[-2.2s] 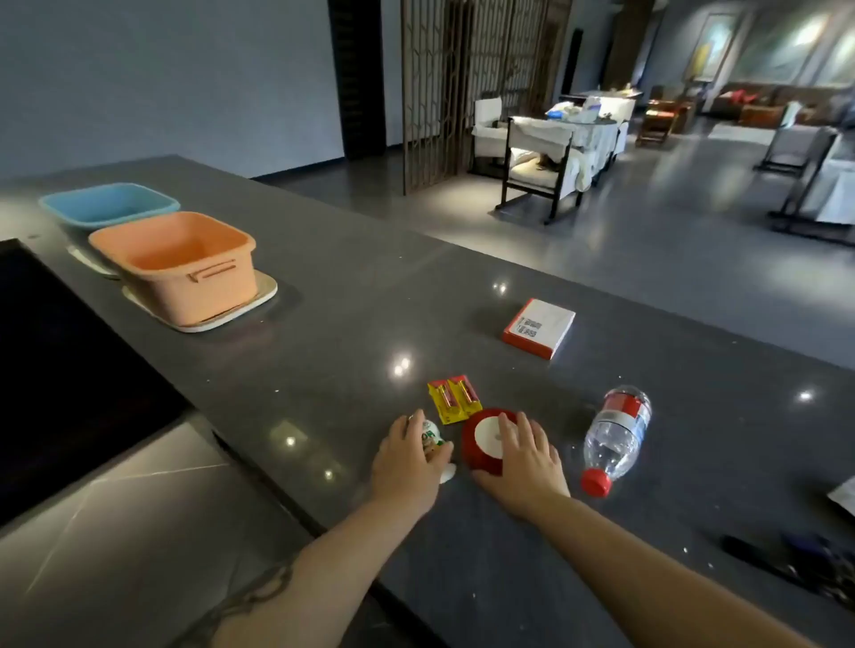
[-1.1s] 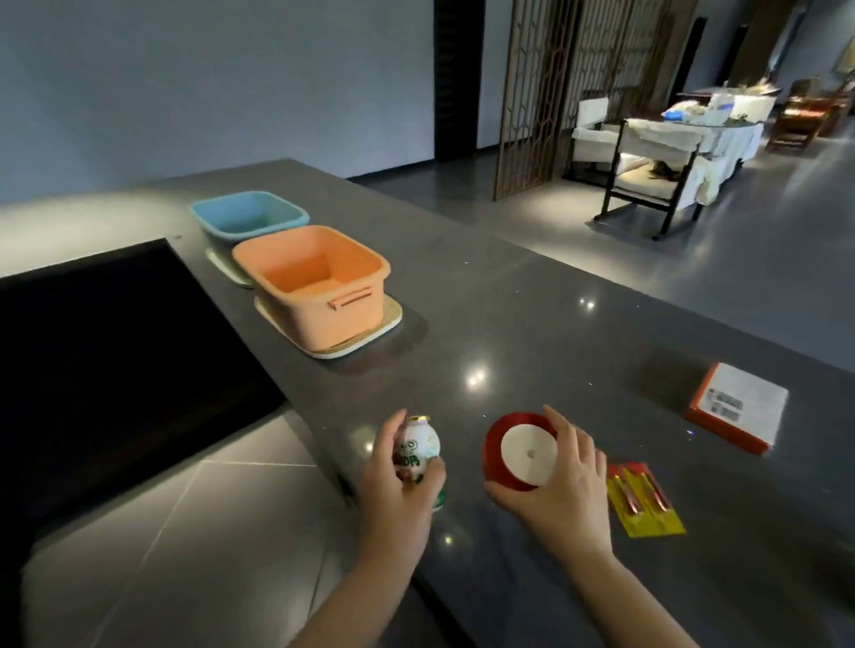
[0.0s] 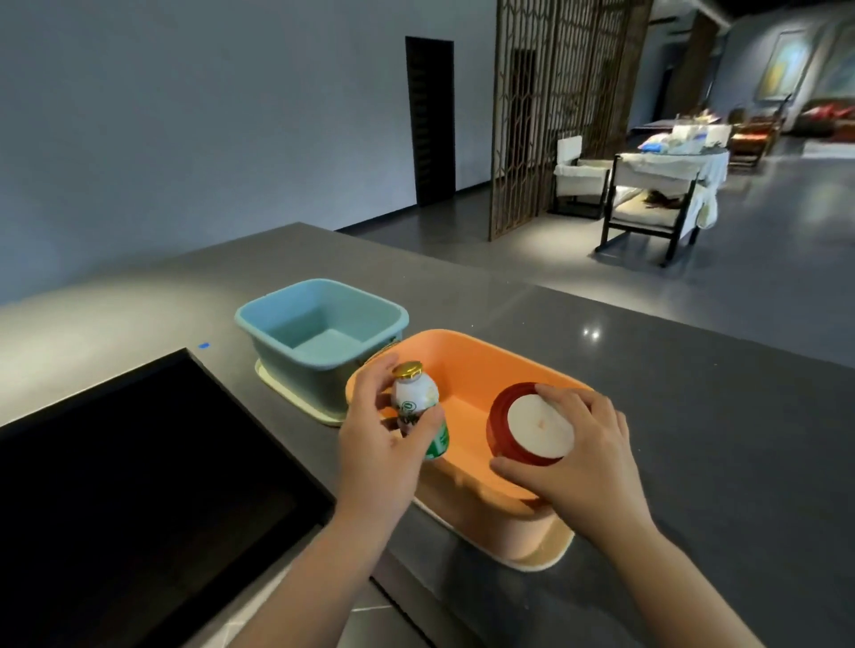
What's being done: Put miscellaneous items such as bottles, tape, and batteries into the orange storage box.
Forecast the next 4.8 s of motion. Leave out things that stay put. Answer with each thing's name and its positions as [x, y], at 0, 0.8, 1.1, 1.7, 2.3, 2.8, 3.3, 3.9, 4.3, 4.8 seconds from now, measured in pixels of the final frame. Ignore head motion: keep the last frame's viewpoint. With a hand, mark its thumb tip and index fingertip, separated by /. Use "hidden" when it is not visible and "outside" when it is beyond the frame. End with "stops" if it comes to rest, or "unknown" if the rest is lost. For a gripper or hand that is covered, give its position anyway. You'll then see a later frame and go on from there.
small white and green bottle with gold cap: [418, 408] [445, 400] [447, 397] [447, 387] [443, 380] stops
red tape roll with white center: [533, 428] [480, 399] [473, 417] [463, 421] [471, 424] stops
left hand: [442, 410]/[403, 356] [445, 382]/[448, 371] [448, 376]/[448, 364] [442, 355]/[457, 358] [456, 350]/[466, 349] [564, 421]/[590, 413] outside outside outside outside
right hand: [492, 463]/[541, 379] [449, 421]/[481, 360] [448, 438]/[473, 382] [438, 441]/[462, 394] [452, 392]/[485, 364] [590, 459]/[649, 442] unknown

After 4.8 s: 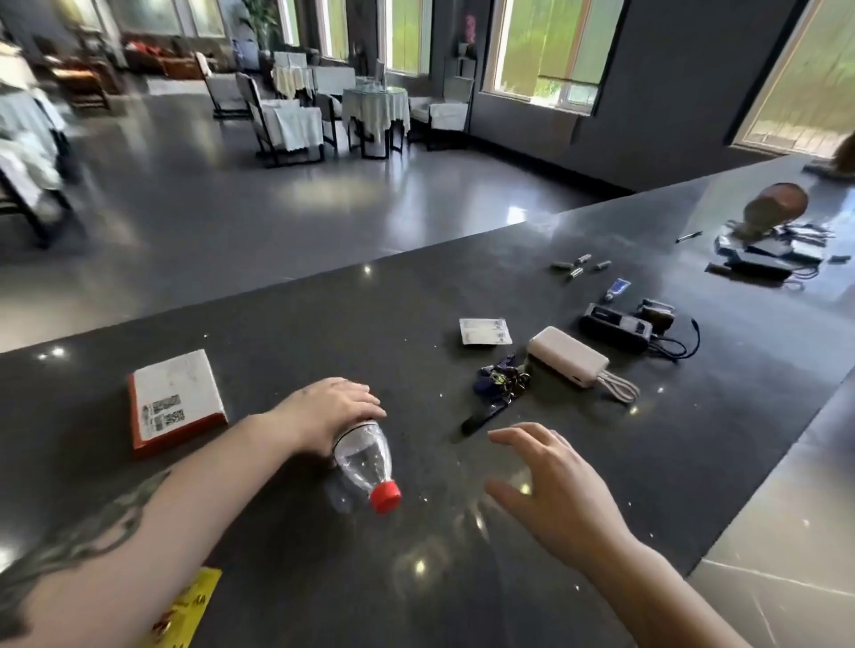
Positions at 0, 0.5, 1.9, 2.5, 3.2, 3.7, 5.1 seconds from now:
clear water bottle with red cap and label: [361, 452] [334, 443] hidden hidden hidden hidden hidden
yellow battery blister pack: [183, 611] [183, 611] outside hidden hidden hidden hidden
left hand: [341, 452]/[388, 408] [357, 467]/[314, 463] outside unknown
right hand: [481, 476]/[480, 429] [423, 430]/[416, 399] outside unknown

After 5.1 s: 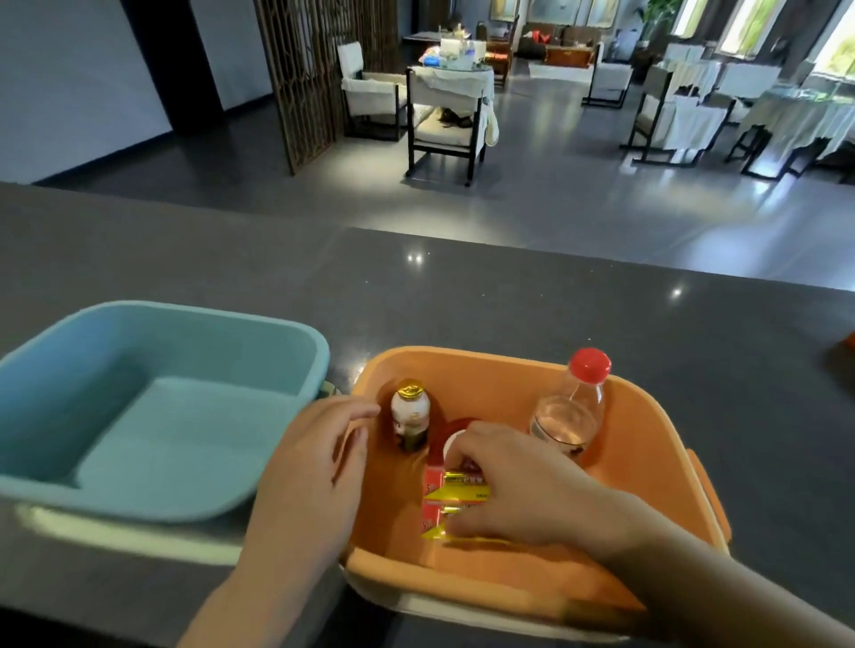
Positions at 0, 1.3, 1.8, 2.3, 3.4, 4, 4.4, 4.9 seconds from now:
clear water bottle with red cap and label: [568, 414] [568, 414] [574, 429] [594, 520] [581, 518] [711, 558] hidden hidden
yellow battery blister pack: [454, 500] [420, 523] [420, 523] [420, 523] hidden hidden hidden hidden
left hand: [364, 423]/[386, 407] [397, 423]/[408, 406] [472, 417]/[476, 405] [480, 421]/[486, 413] [514, 421]/[520, 411] outside outside outside
right hand: [436, 525]/[438, 468] [437, 482]/[453, 446] [557, 417]/[578, 382] [541, 433]/[583, 459] [544, 443]/[564, 417] outside outside outside

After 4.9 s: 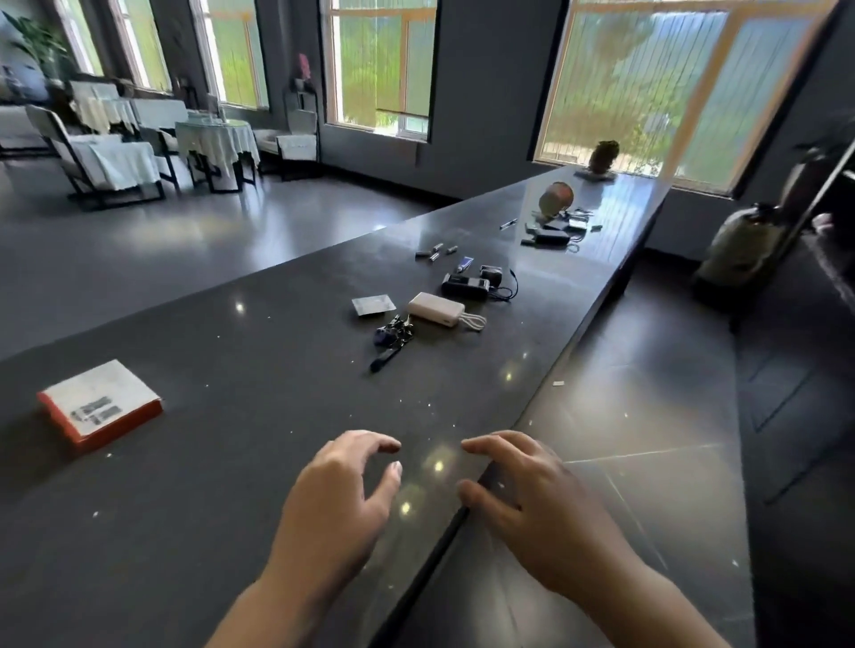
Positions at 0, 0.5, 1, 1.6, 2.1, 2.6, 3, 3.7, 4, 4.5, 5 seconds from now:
pink power bank with loop cable: [437, 309] [437, 309] [437, 309] [439, 307] [425, 317] [440, 318] [448, 356] outside hidden hidden hidden
black power bank with red-edged sticker: [465, 286] [465, 286] [465, 286] [465, 286] [467, 282] [458, 287] [467, 300] outside outside hidden hidden
left hand: [400, 465]/[404, 446] [475, 366]/[476, 356] [483, 337]/[483, 330] [464, 300]/[429, 289] [448, 308]/[412, 291] [459, 309]/[427, 296] [468, 338]/[435, 339] outside unknown
right hand: [453, 482]/[454, 439] [534, 369]/[527, 350] [538, 317]/[526, 307] [518, 289]/[521, 262] [472, 290]/[466, 263] [465, 300]/[460, 279] [478, 317]/[456, 294] outside outside unknown

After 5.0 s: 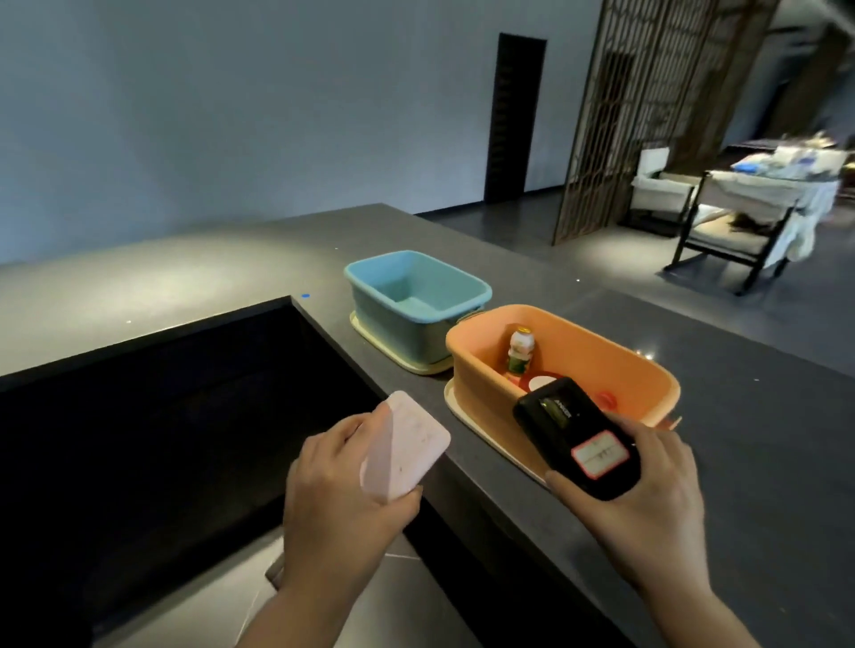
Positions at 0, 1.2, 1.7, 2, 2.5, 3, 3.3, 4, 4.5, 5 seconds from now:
pink power bank with loop cable: [397, 450] [505, 265] [513, 287] [513, 289] [516, 371] [512, 381] [526, 365] [549, 278] [527, 321] [511, 367]
black power bank with red-edged sticker: [580, 438] [507, 281] [477, 333] [488, 312] stops
left hand: [416, 498]/[381, 406] [513, 298]/[510, 250] [517, 322]/[521, 272] [514, 326]/[531, 278] [506, 392]/[548, 380] [499, 397]/[552, 390] [514, 375]/[551, 380] [544, 283]/[557, 269] [515, 356]/[554, 328] [502, 391]/[541, 377]
right hand: [550, 482]/[605, 410] [513, 361]/[533, 330] [485, 406]/[502, 369] [507, 385]/[514, 366] [609, 360]/[594, 346] [604, 361]/[589, 349] [588, 357]/[581, 347] [525, 316]/[541, 304] [616, 339]/[624, 319] [607, 351]/[610, 333]

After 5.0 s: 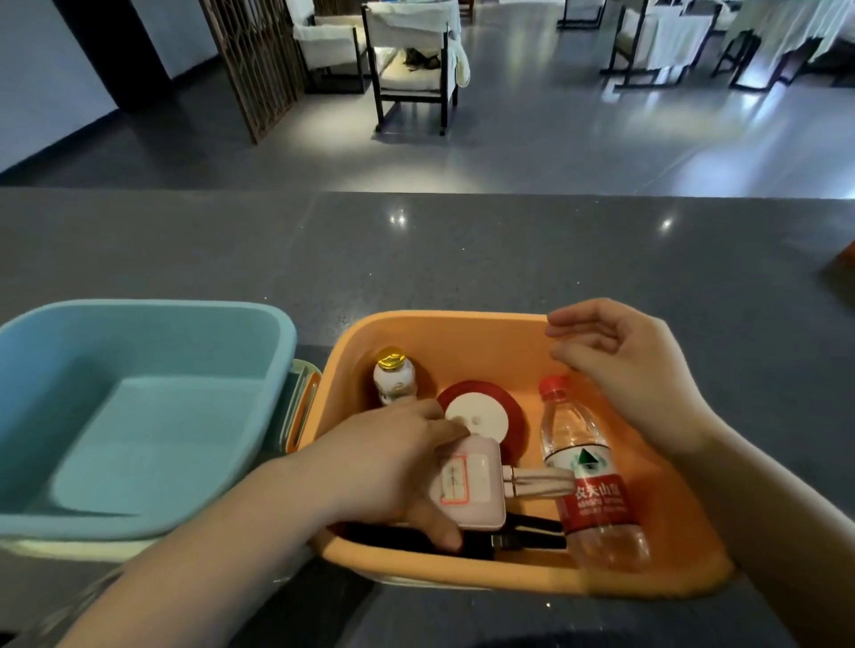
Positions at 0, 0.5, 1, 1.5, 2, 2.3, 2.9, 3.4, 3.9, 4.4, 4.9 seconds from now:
pink power bank with loop cable: [454, 481] [435, 512] [447, 504] [447, 504] hidden hidden hidden hidden hidden hidden hidden
left hand: [468, 533]/[477, 430] [476, 489]/[487, 467] [474, 353]/[480, 344] [602, 383]/[622, 371] outside outside outside outside outside outside outside
right hand: [557, 348]/[550, 319] [545, 375]/[536, 348] [532, 446]/[524, 400] [694, 437]/[700, 395] outside unknown

